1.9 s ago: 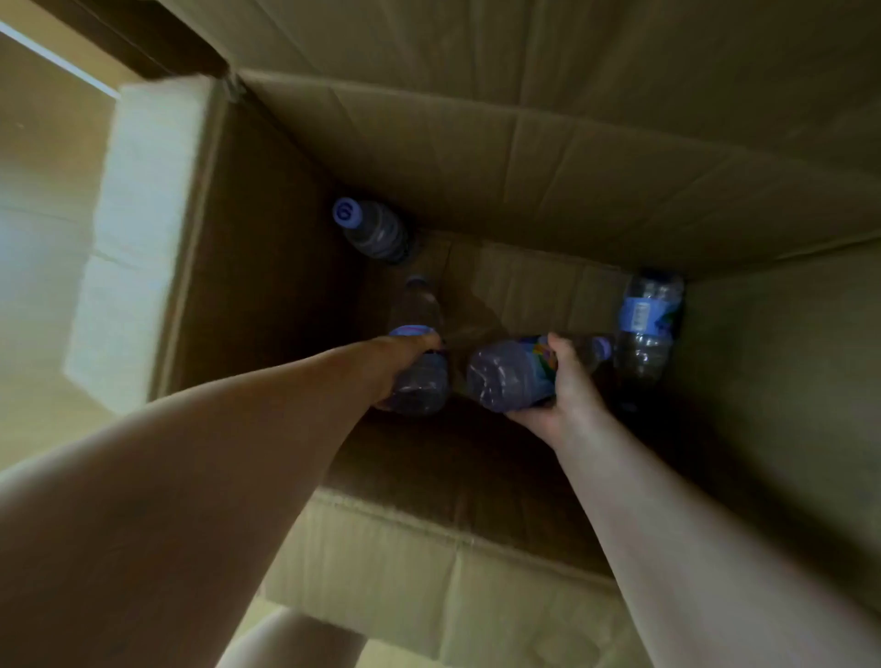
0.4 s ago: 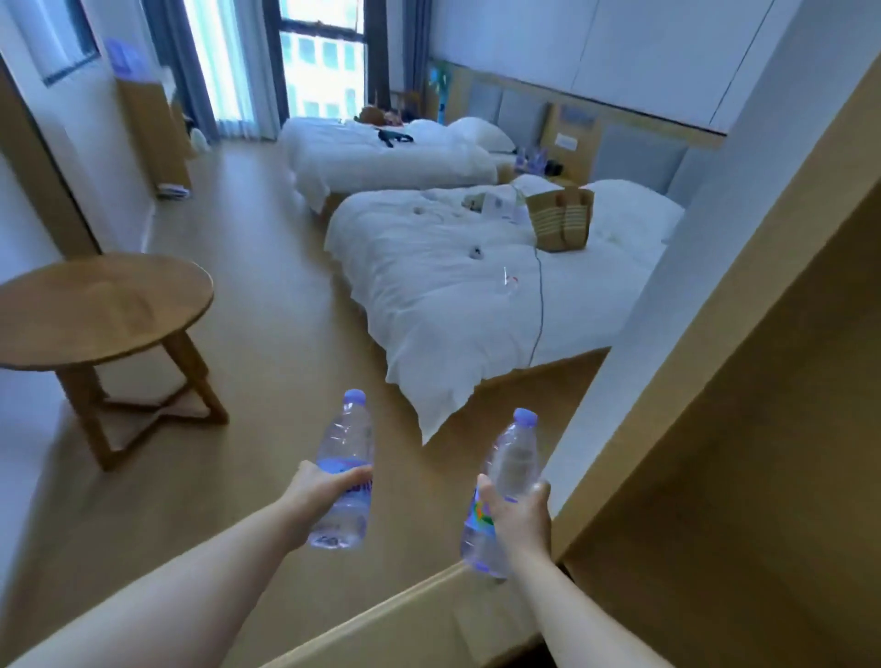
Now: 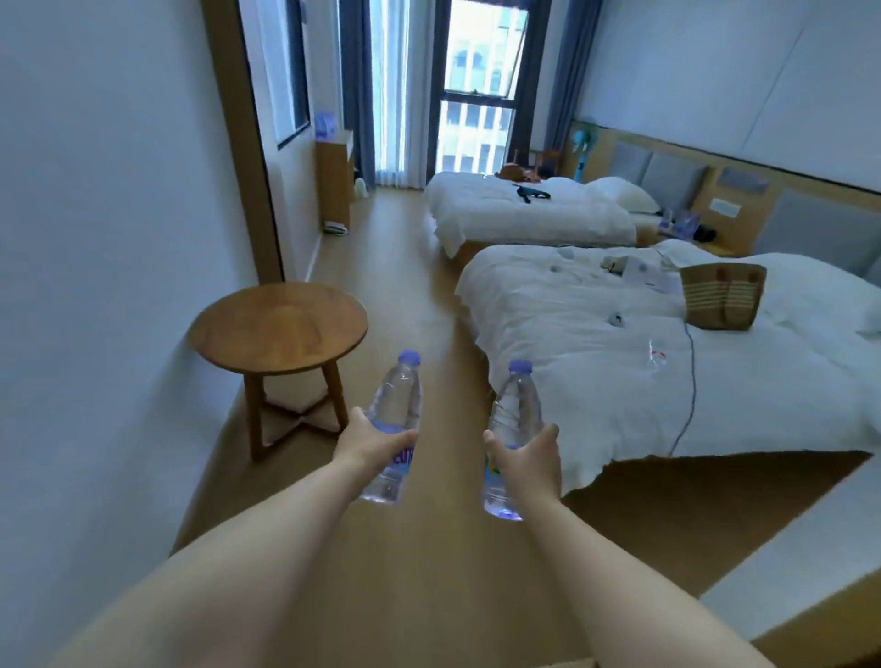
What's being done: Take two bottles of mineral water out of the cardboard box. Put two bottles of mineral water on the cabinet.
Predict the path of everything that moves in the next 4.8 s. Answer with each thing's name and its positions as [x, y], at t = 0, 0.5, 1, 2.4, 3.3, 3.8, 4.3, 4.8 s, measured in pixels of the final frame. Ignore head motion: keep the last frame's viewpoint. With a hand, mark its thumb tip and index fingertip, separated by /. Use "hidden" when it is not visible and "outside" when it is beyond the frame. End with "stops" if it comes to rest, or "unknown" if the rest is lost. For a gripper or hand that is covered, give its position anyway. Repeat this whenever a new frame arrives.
clear water bottle with blue cap: [392, 427] [326, 360] [329, 274] [396, 189] [384, 159] [378, 137] [378, 129] [386, 129]
clear water bottle with blue cap: [512, 439] [424, 351] [404, 278] [429, 184] [407, 160] [401, 140] [397, 131] [403, 129]
left hand: [416, 432]/[378, 424] [346, 369]/[310, 362] [346, 277]/[317, 275] [405, 191]/[390, 188] [392, 161]/[379, 159] [384, 142]/[378, 137] [383, 132]/[377, 132] [391, 131]/[384, 128]
right hand: [486, 430]/[526, 434] [399, 353]/[439, 342] [385, 278]/[414, 271] [418, 182]/[434, 182] [399, 160]/[410, 159] [394, 139]/[404, 139] [390, 130]/[400, 131] [398, 128]/[406, 129]

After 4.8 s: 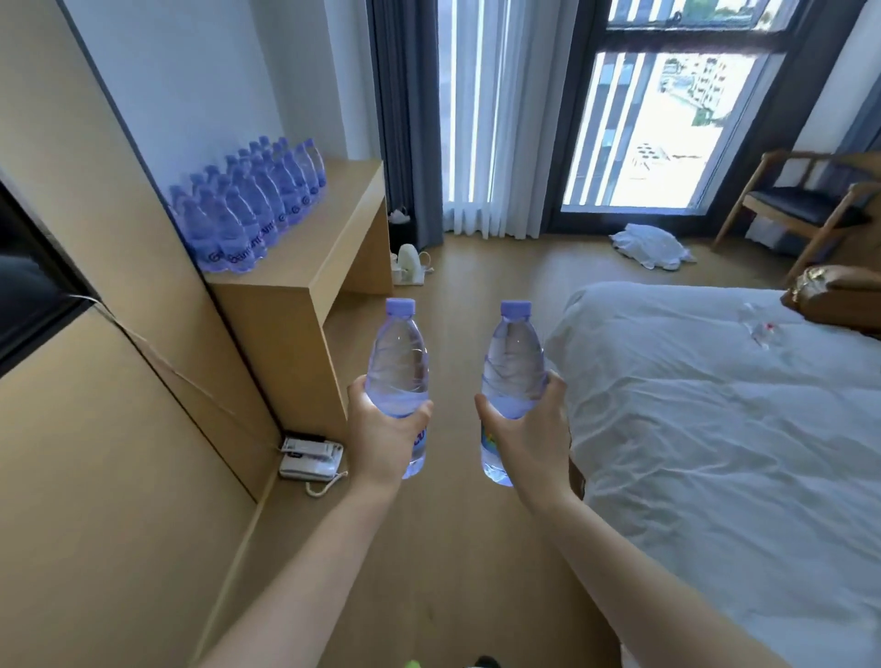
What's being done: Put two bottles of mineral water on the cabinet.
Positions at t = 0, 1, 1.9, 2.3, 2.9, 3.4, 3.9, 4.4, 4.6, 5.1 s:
clear water bottle with blue cap: [398, 386] [408, 188] [348, 145] [333, 147] [322, 146] [289, 148] [282, 162] stops
clear water bottle with blue cap: [512, 390] [453, 188] [372, 143] [347, 137] [325, 138] [299, 150] [289, 152] [286, 163] [286, 163] [285, 153]
left hand: [428, 402]/[385, 375] [424, 190]/[408, 195] [361, 144]/[354, 148] [343, 144]/[342, 151] [330, 144]/[330, 148] [302, 148]/[300, 146] [293, 159]/[281, 157] [290, 162]/[273, 156] [288, 159]/[276, 149] [284, 150]/[270, 154]
right hand: [475, 394]/[532, 368] [435, 188]/[459, 183] [364, 143]/[374, 141] [339, 142]/[346, 132] [327, 144]/[331, 140] [304, 149]/[300, 153] [295, 156]/[287, 149] [298, 165]/[288, 159] [300, 165]/[291, 161] [293, 156]/[282, 148]

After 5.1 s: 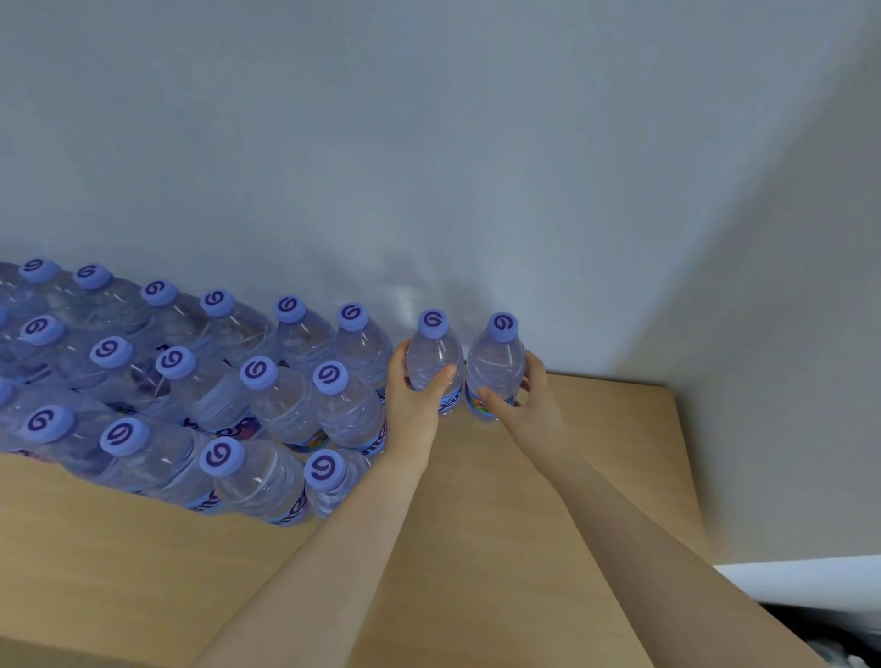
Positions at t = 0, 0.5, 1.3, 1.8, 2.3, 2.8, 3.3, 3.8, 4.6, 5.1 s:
clear water bottle with blue cap: [335, 482] [335, 482] [335, 482] [335, 482] [335, 482] [335, 482] [335, 482] [335, 482] [353, 480] [337, 474]
left hand: [453, 365]/[419, 337] [450, 363]/[411, 338] [454, 363]/[424, 355] [451, 367]/[426, 341] [458, 362]/[423, 343] [439, 362]/[414, 331] [437, 367]/[411, 339] [435, 500]/[454, 472] [265, 533]/[257, 505] [274, 501]/[248, 446]
right hand: [479, 391]/[506, 351] [474, 385]/[516, 348] [483, 382]/[520, 345] [477, 378]/[514, 345] [483, 389]/[514, 348] [481, 387]/[512, 347] [483, 389]/[514, 349] [455, 487]/[455, 472] [333, 522]/[373, 480] [304, 510]/[357, 488]

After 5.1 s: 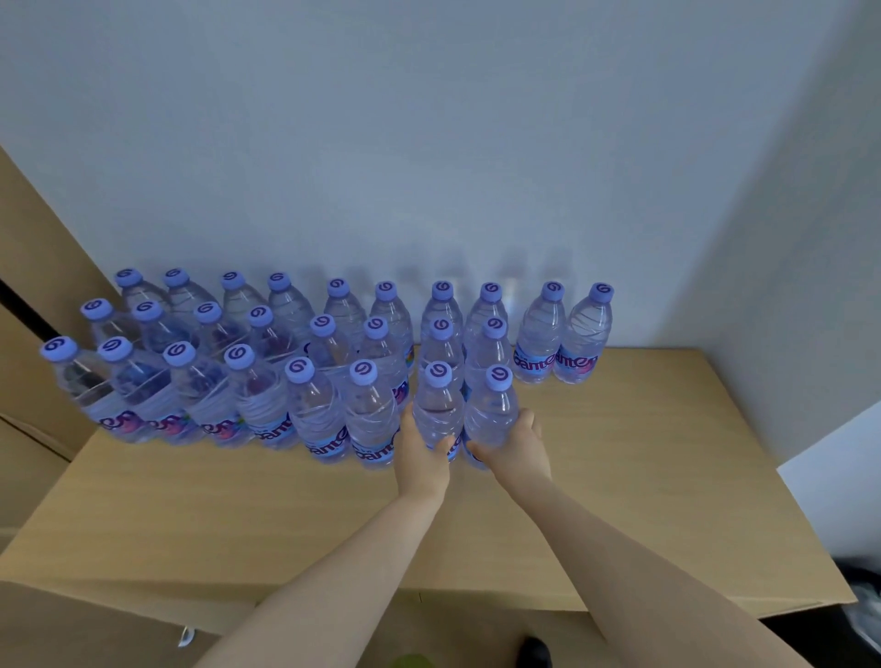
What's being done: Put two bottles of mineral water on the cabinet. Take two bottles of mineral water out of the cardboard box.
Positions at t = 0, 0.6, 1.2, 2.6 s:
left hand: [448, 435]/[417, 398] [414, 475]/[418, 452] [268, 583]/[282, 554] outside
right hand: [469, 444]/[504, 426] [503, 486]/[506, 459] [344, 548]/[334, 539] outside

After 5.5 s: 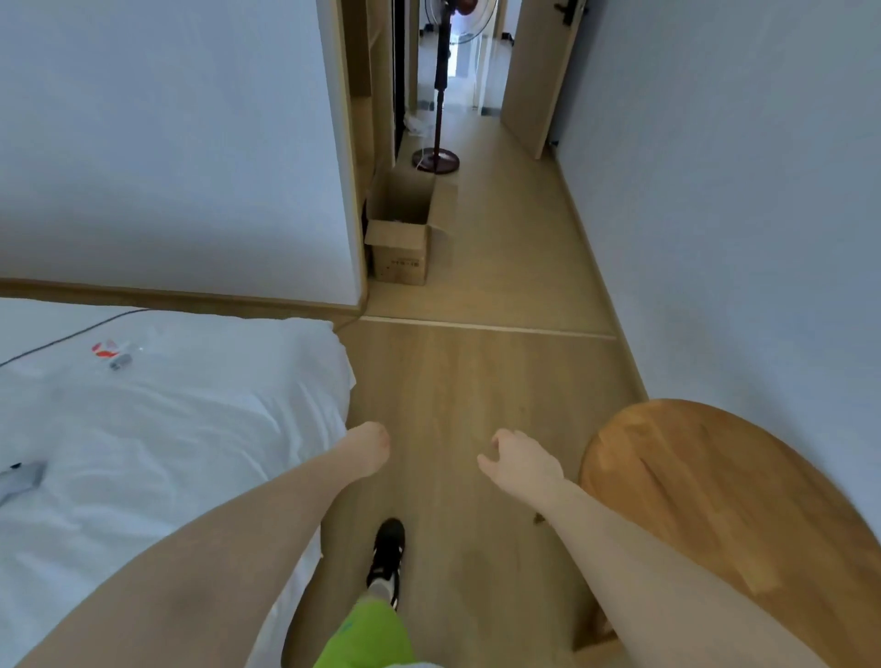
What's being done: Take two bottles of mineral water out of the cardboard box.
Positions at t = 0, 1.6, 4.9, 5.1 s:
clear water bottle with blue cap: hidden [441, 114] [405, 226] [406, 230]
left hand: [379, 435]/[378, 434] [456, 127]/[452, 135] [394, 244]/[391, 255] [404, 243]/[395, 252]
right hand: [479, 451]/[494, 447] [494, 140]/[500, 146] [404, 236]/[406, 241] [404, 238]/[407, 242]

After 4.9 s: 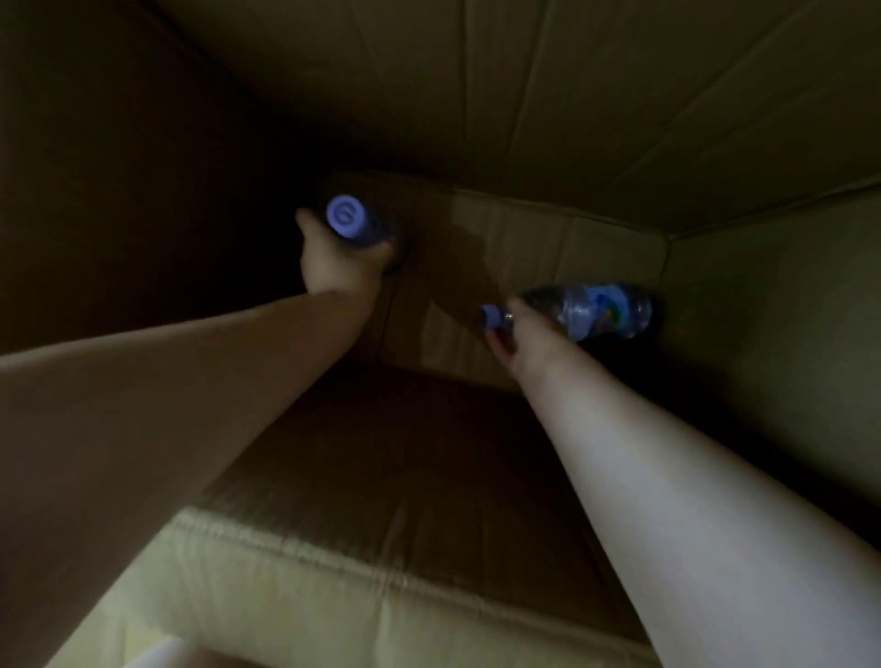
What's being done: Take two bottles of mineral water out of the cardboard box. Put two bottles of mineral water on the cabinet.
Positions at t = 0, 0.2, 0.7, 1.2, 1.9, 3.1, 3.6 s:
clear water bottle with blue cap: [362, 230] [400, 268] [429, 244] [341, 292] hidden hidden hidden
clear water bottle with blue cap: [575, 313] [557, 315] [518, 304] [486, 322] hidden hidden hidden
left hand: [392, 240]/[330, 219] [421, 291]/[370, 243] [441, 281]/[409, 221] [357, 255]/[308, 251] unknown
right hand: [501, 296]/[505, 306] [508, 299]/[516, 311] [532, 351]/[562, 309] [453, 352]/[485, 337] unknown

